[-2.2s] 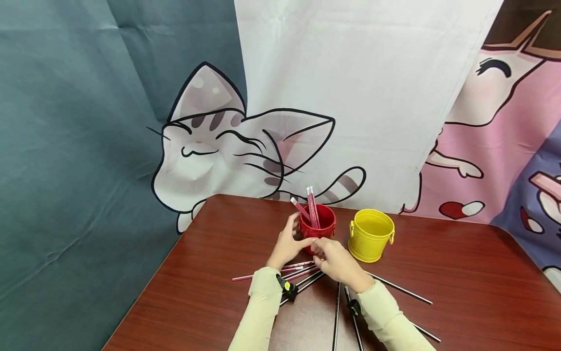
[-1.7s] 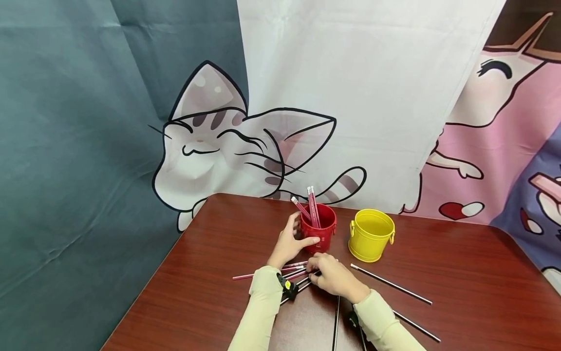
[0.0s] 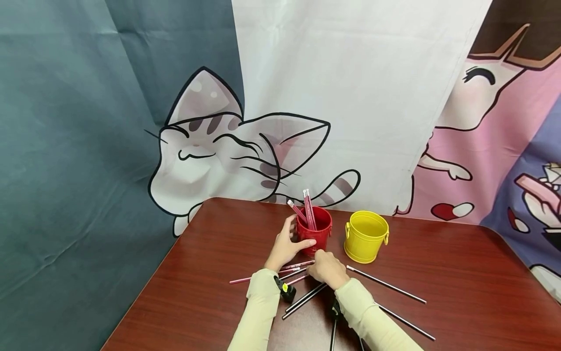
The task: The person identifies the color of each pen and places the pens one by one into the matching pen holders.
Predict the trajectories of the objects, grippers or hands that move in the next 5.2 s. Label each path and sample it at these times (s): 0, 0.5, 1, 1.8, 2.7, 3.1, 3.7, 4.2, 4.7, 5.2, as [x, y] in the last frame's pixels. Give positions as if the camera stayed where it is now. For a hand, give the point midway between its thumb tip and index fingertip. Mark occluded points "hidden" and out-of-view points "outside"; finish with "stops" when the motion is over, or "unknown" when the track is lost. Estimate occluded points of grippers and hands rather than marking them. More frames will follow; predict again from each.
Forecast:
pink pen: [292, 282] [296, 298] [299, 297] [312, 307] [317, 273] [317, 261] [314, 248] [317, 217] [318, 204] [317, 209]
right hand: [313, 272] [314, 274] [319, 268] [316, 264] [317, 246] [318, 244] [316, 231] [318, 198] [322, 182] [320, 188]

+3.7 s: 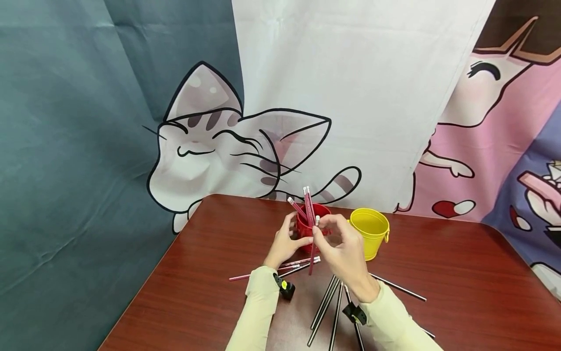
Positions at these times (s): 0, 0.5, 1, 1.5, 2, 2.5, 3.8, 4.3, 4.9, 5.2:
pink pen: [314, 247] [317, 216] [319, 202] [317, 207] [312, 217] [313, 218] hidden hidden hidden hidden
right hand: [316, 229] [318, 196] [322, 180] [321, 186] [315, 204] [314, 211] [305, 262] [308, 270] [310, 267] [310, 263]

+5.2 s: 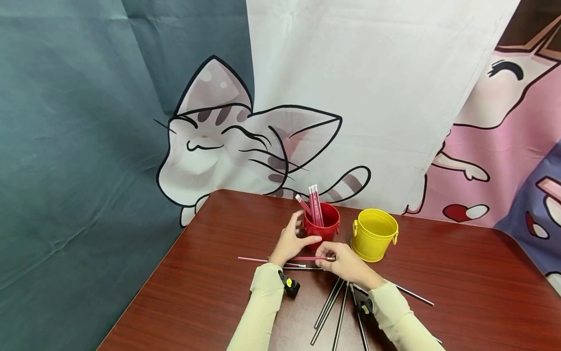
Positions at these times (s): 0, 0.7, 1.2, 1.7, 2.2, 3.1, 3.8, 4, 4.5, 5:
pink pen: [304, 258] [317, 248] [324, 243] [332, 242] [334, 233] [331, 199] [326, 208] [327, 214] stops
right hand: [317, 263] [324, 246] [330, 238] [334, 229] [335, 219] [334, 184] [327, 195] [326, 202] [325, 209] [322, 217]

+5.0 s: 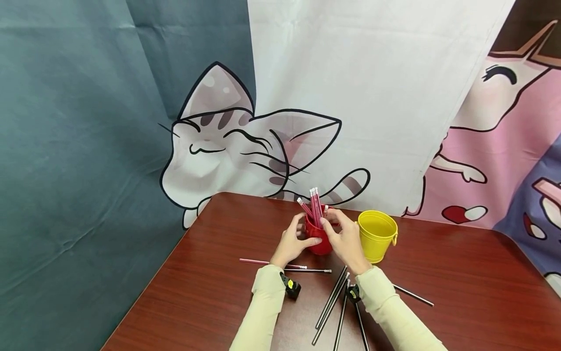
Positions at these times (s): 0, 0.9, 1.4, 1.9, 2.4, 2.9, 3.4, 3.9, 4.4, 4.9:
pink pen: [324, 216] [328, 218] [341, 219] stops
pink pen: [267, 262] [267, 262] [267, 262] [267, 262] [267, 263] [276, 264] [293, 263] [312, 258] [325, 261] [333, 252]
right hand: [322, 217] [325, 225] [309, 255] [300, 266] [299, 272] [302, 270] [313, 262] [326, 250] [335, 242] [338, 237]

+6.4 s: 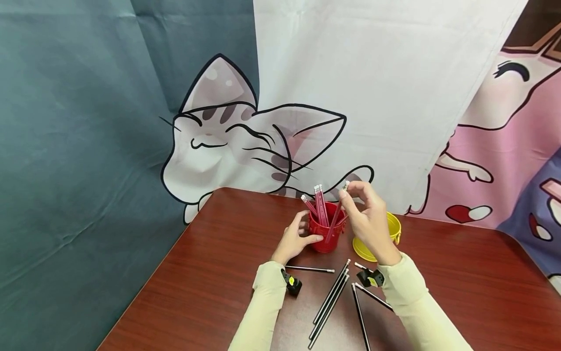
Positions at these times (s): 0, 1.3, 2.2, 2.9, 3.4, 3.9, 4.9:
pink pen: [337, 213] [331, 214] [328, 216] [326, 213] [315, 210] stops
right hand: [344, 193] [334, 195] [328, 210] [332, 215] [355, 224] [380, 225] [393, 225]

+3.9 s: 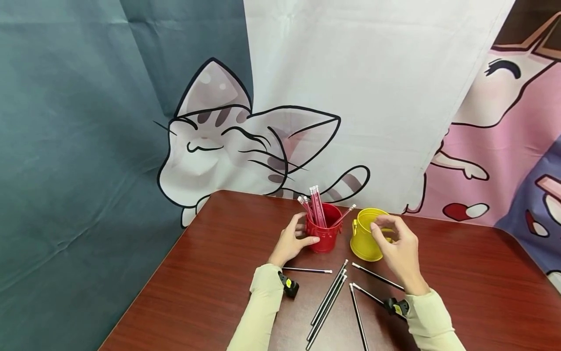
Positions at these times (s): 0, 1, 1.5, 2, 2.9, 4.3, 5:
left hand: [312, 227] [312, 226] [312, 227] [312, 226] [304, 243] [312, 277] [310, 277]
right hand: [375, 224] [388, 224] stops

